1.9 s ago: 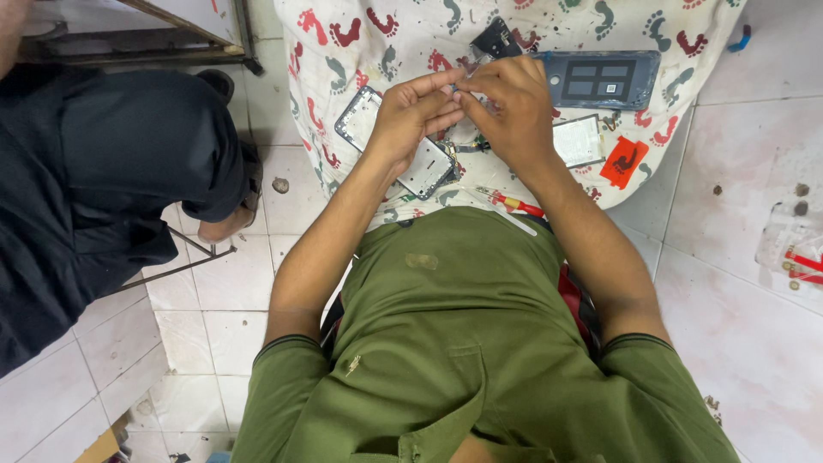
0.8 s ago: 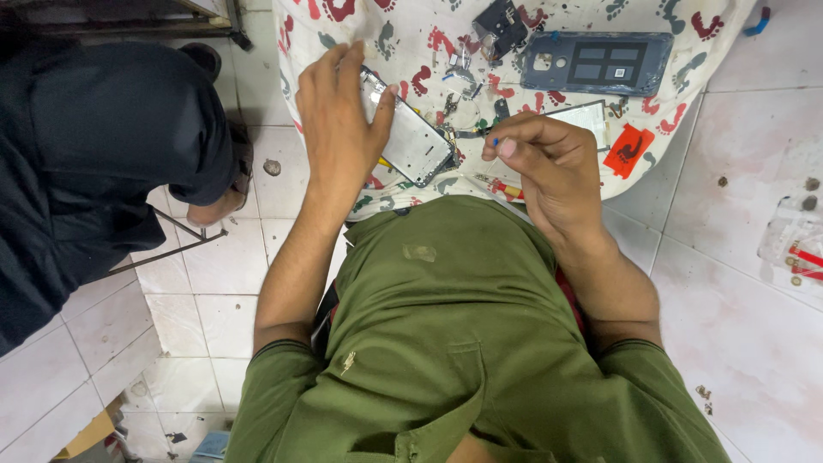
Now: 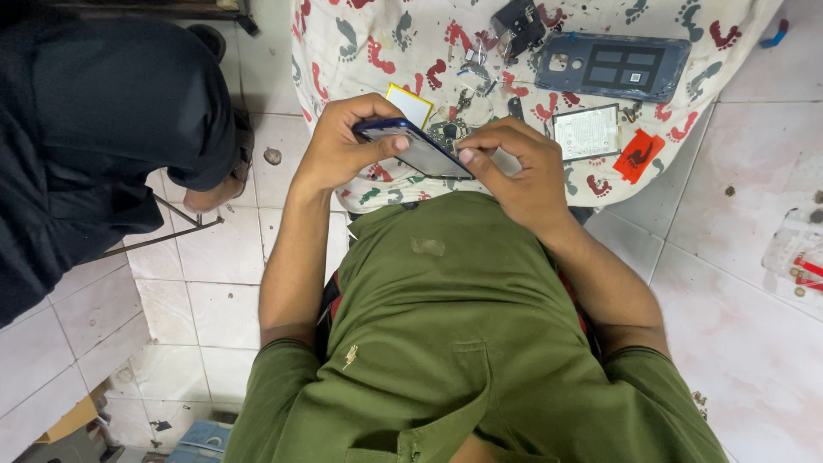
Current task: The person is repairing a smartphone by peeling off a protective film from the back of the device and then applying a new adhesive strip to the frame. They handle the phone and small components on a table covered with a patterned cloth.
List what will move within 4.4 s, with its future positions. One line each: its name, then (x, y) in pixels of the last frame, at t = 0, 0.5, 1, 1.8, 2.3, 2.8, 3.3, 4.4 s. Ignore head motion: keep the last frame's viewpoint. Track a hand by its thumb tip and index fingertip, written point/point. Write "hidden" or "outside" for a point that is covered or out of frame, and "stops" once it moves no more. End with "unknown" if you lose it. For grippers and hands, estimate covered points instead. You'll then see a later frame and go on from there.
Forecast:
blue phone frame with silver inner plate: (415, 149) (425, 180) (427, 185) (449, 196) (445, 192) (441, 191) (434, 190) (439, 197)
tiny blue side button: (484, 165) (466, 181) (477, 191) (480, 183) (479, 184) (492, 186) (481, 192) hidden
left hand: (407, 144)/(400, 128) (432, 141)/(422, 78) (429, 154)/(397, 113) (474, 192)/(471, 179) (473, 196)/(464, 182) (467, 200)/(453, 174) (446, 189)/(442, 187) (453, 181)/(423, 131)
right hand: (468, 154)/(465, 145) (478, 183)/(480, 173) (486, 194)/(489, 187) (479, 185)/(489, 179) (483, 188)/(494, 179) (494, 190)/(504, 180) (487, 199)/(493, 189) (491, 209)/(484, 194)

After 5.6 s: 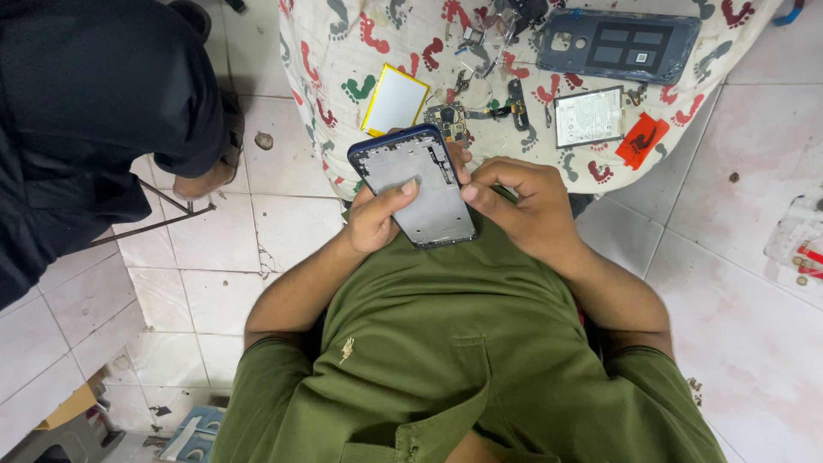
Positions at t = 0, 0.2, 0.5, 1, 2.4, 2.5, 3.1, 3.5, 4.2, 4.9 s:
blue phone frame with silver inner plate: (415, 188) (413, 188) (412, 185) (417, 181) (421, 176) (421, 176) (420, 177) (422, 175) stops
left hand: (411, 186)/(454, 151) (410, 187)/(451, 158) (410, 180)/(441, 162) (414, 177)/(442, 159) (426, 166)/(434, 105) (426, 165)/(434, 106) (427, 166)/(435, 107) (430, 165)/(441, 109) stops
right hand: (468, 194)/(474, 195) (463, 198)/(467, 195) (461, 199)/(465, 195) (464, 195)/(468, 194) (471, 187)/(472, 159) (471, 188)/(475, 160) stops

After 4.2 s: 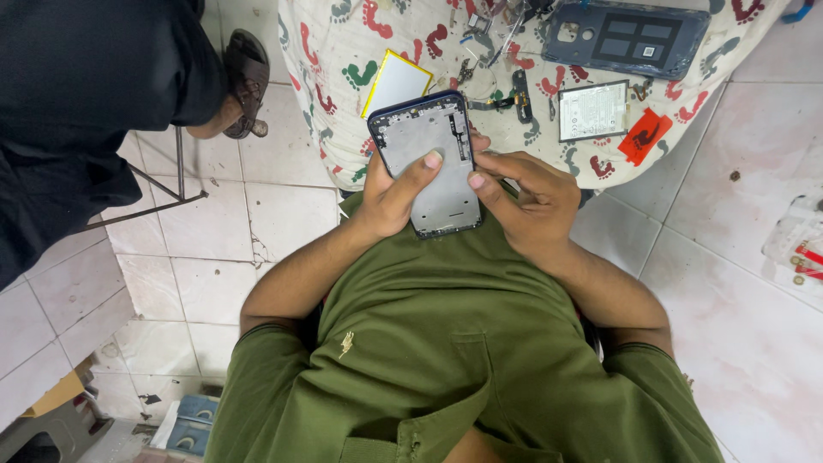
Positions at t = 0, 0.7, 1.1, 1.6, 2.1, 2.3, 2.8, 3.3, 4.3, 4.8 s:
blue phone frame with silver inner plate: (427, 165) (430, 164) (431, 166) (431, 167) (436, 170) (438, 171) (445, 176) (446, 177) (440, 174) (435, 170)
left hand: (434, 154)/(447, 95) (437, 154)/(449, 97) (438, 156)/(447, 90) (437, 161)/(457, 106) (438, 162)/(467, 133) (442, 164)/(473, 142) (448, 172)/(479, 137) (450, 173)/(481, 142) (442, 167)/(475, 138) (439, 162)/(465, 114)
right hand: (478, 179)/(482, 154) (480, 179)/(483, 153) (480, 182)/(484, 157) (477, 190)/(486, 166) (485, 189)/(479, 172) (488, 189)/(480, 180) (489, 193)/(480, 184) (490, 190)/(478, 185) (488, 186)/(477, 177) (486, 184)/(491, 168)

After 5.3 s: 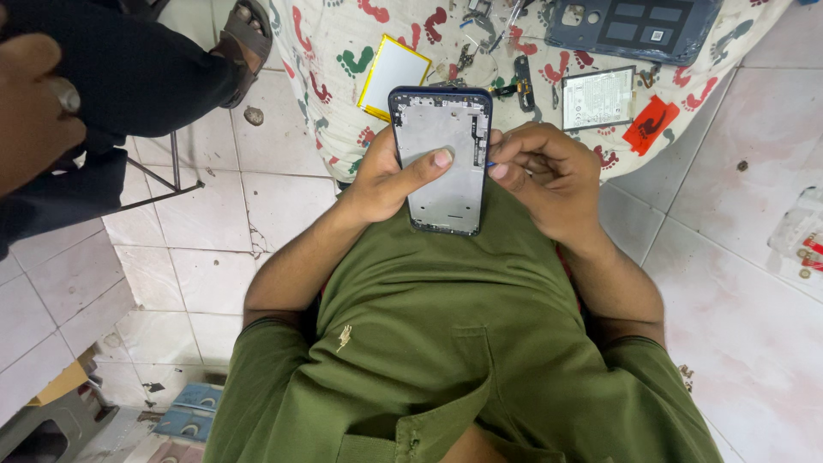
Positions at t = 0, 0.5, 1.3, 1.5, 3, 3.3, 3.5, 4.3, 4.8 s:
blue phone frame with silver inner plate: (441, 159) (437, 163) (433, 165) (433, 166) (445, 165) (448, 164) (449, 162) (449, 156) (456, 152)
left hand: (446, 156)/(471, 124) (440, 162)/(463, 135) (436, 167)/(452, 141) (436, 168)/(452, 143) (444, 169)/(458, 144) (446, 167)/(456, 135) (447, 166)/(457, 132) (449, 156)/(461, 105) (457, 152)/(463, 117)
right hand: (496, 170)/(502, 155) (504, 171)/(514, 158) (491, 173)/(493, 161) (488, 176)/(492, 164) (495, 178)/(486, 170) (497, 174)/(482, 165) (499, 171)/(481, 162) (504, 159)/(481, 149) (504, 147)/(477, 134)

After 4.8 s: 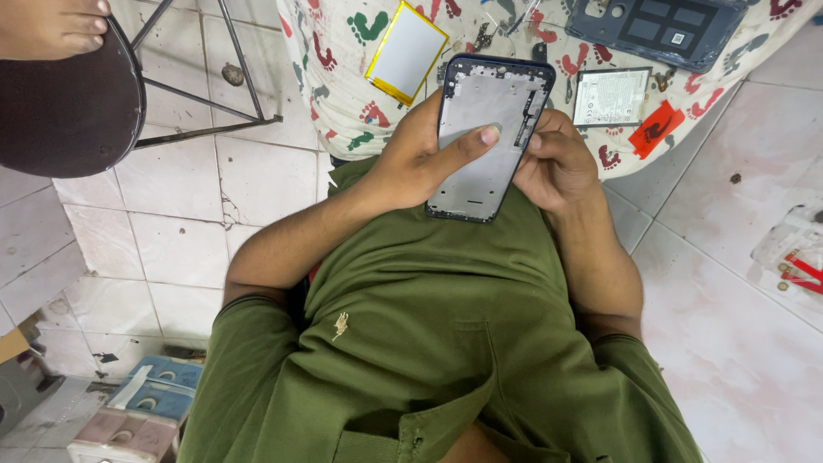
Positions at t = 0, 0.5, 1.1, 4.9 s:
blue phone frame with silver inner plate: (486, 136) (489, 135) (489, 137) (417, 73)
left hand: (490, 136)/(496, 99) (493, 136)/(498, 99) (491, 136)/(497, 101) (422, 75)/(430, 34)

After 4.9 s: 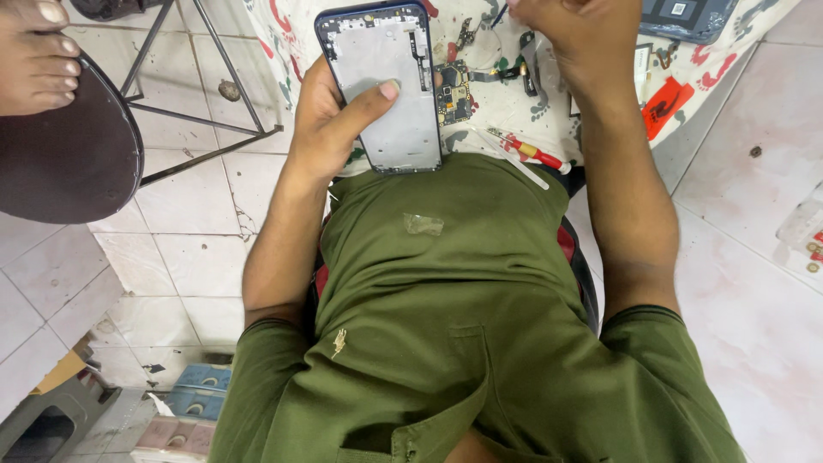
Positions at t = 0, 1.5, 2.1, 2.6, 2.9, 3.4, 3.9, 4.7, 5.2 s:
blue phone frame with silver inner plate: (386, 87) (449, 155) (455, 155) (462, 158) (465, 157) (464, 154) (456, 160) stops
left hand: (390, 90)/(395, 45) (451, 163)/(469, 133) (452, 158)/(472, 119) (459, 166)/(468, 119) (462, 165)/(470, 118) (465, 161)/(482, 92) (423, 139)/(500, 88) (437, 123)/(492, 85) (435, 129)/(492, 88)

